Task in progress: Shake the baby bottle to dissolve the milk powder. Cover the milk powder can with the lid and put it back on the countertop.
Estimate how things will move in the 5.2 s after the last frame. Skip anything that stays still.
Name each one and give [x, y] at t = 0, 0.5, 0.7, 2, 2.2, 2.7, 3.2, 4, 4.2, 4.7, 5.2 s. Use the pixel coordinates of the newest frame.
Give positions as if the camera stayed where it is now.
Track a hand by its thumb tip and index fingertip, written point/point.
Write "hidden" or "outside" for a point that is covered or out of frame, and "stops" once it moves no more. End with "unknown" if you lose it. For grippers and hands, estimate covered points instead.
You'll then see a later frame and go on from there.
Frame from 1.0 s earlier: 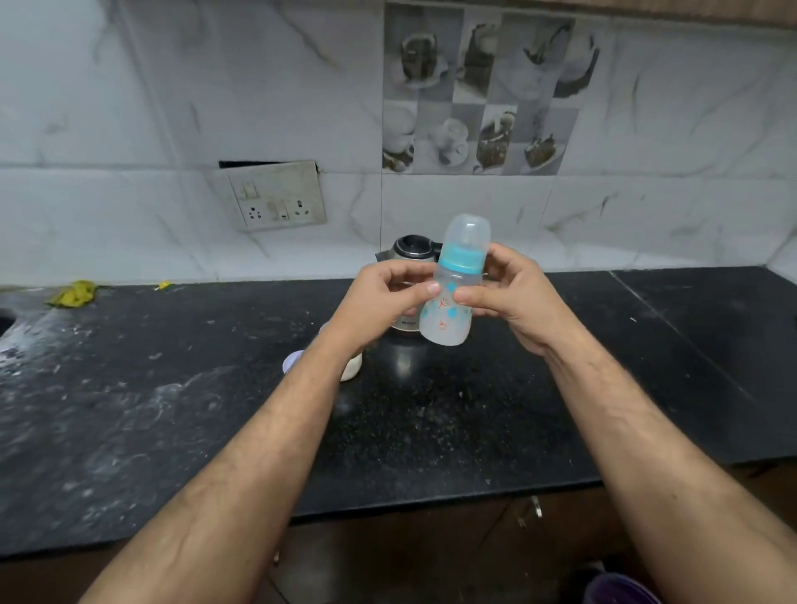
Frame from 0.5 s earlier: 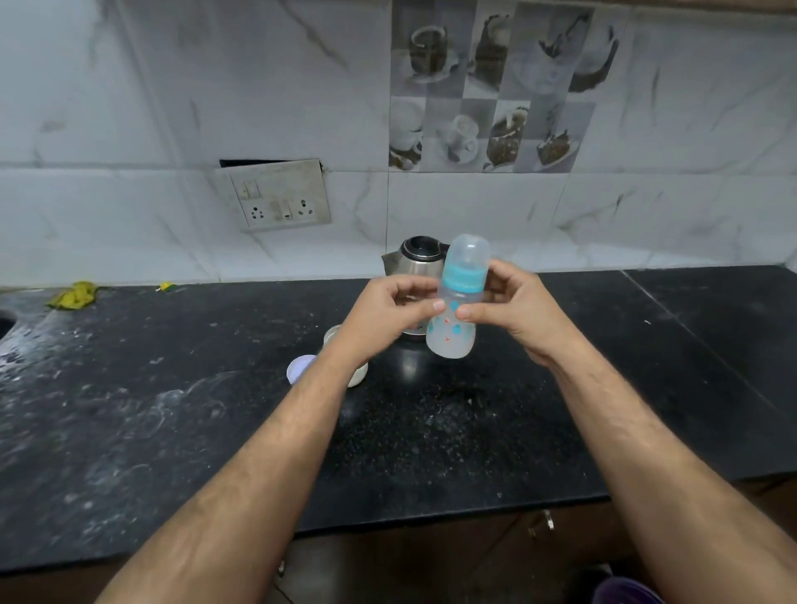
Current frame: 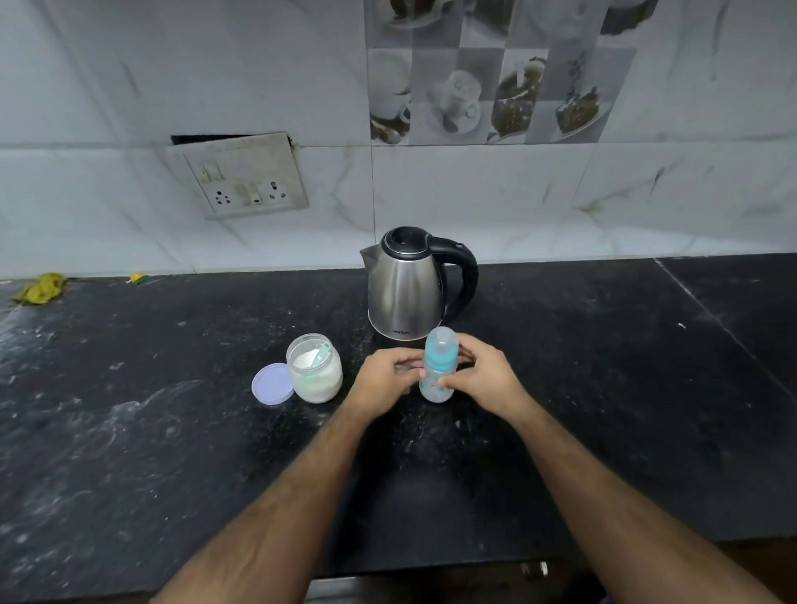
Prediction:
baby bottle with teal collar: [438, 365] [438, 342] stops
clear jar of milk powder: [315, 369] [315, 369] [315, 369] [315, 369] [316, 368] [315, 342] [336, 336] [343, 352] stops
round lavender lid: [273, 384] [273, 384] [273, 384] [273, 384] [273, 384] [273, 384] [273, 384] [295, 292] [321, 295] [327, 305] [341, 311]
left hand: [424, 372]/[432, 352] [422, 357]/[436, 336] [425, 356]/[433, 336] [287, 391]/[273, 377] [299, 388]/[280, 356] [299, 349]/[295, 324] [285, 351]/[273, 334] [303, 280]/[294, 281] [328, 292]/[320, 275] [333, 267]/[354, 299] [360, 297]/[372, 301]
right hand: [438, 388]/[438, 341] [443, 362]/[436, 323] [445, 359]/[438, 320] [321, 410]/[345, 348] [316, 411]/[334, 343] [296, 385]/[320, 321] [310, 380]/[348, 319] [317, 396]/[352, 332] [314, 391]/[356, 325] [320, 392]/[352, 324] [313, 390]/[354, 326]

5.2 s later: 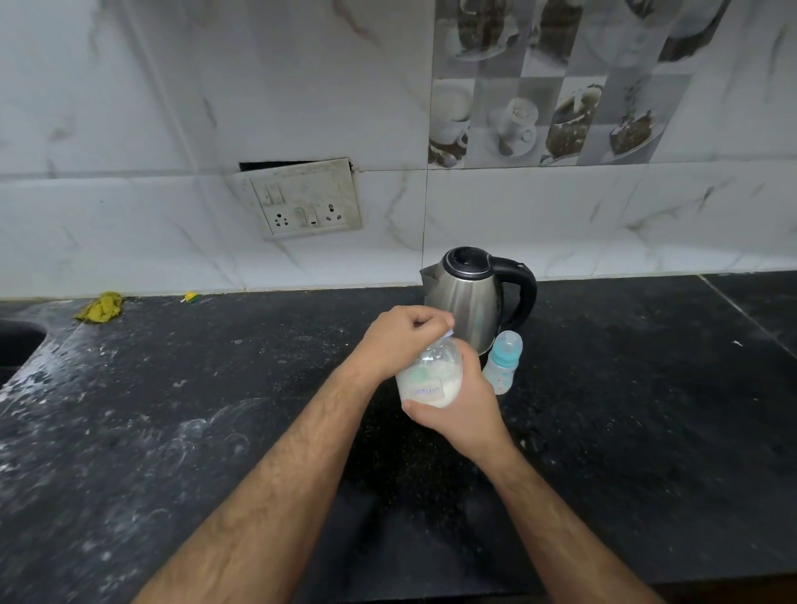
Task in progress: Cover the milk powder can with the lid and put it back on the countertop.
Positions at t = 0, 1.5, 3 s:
round lavender lid: [435, 331] [438, 321] [443, 352]
left hand: [449, 318]/[457, 322] [461, 326]/[451, 306] [428, 369]/[429, 346]
right hand: [405, 409]/[438, 345] [411, 408]/[447, 336] [442, 397]/[451, 358]

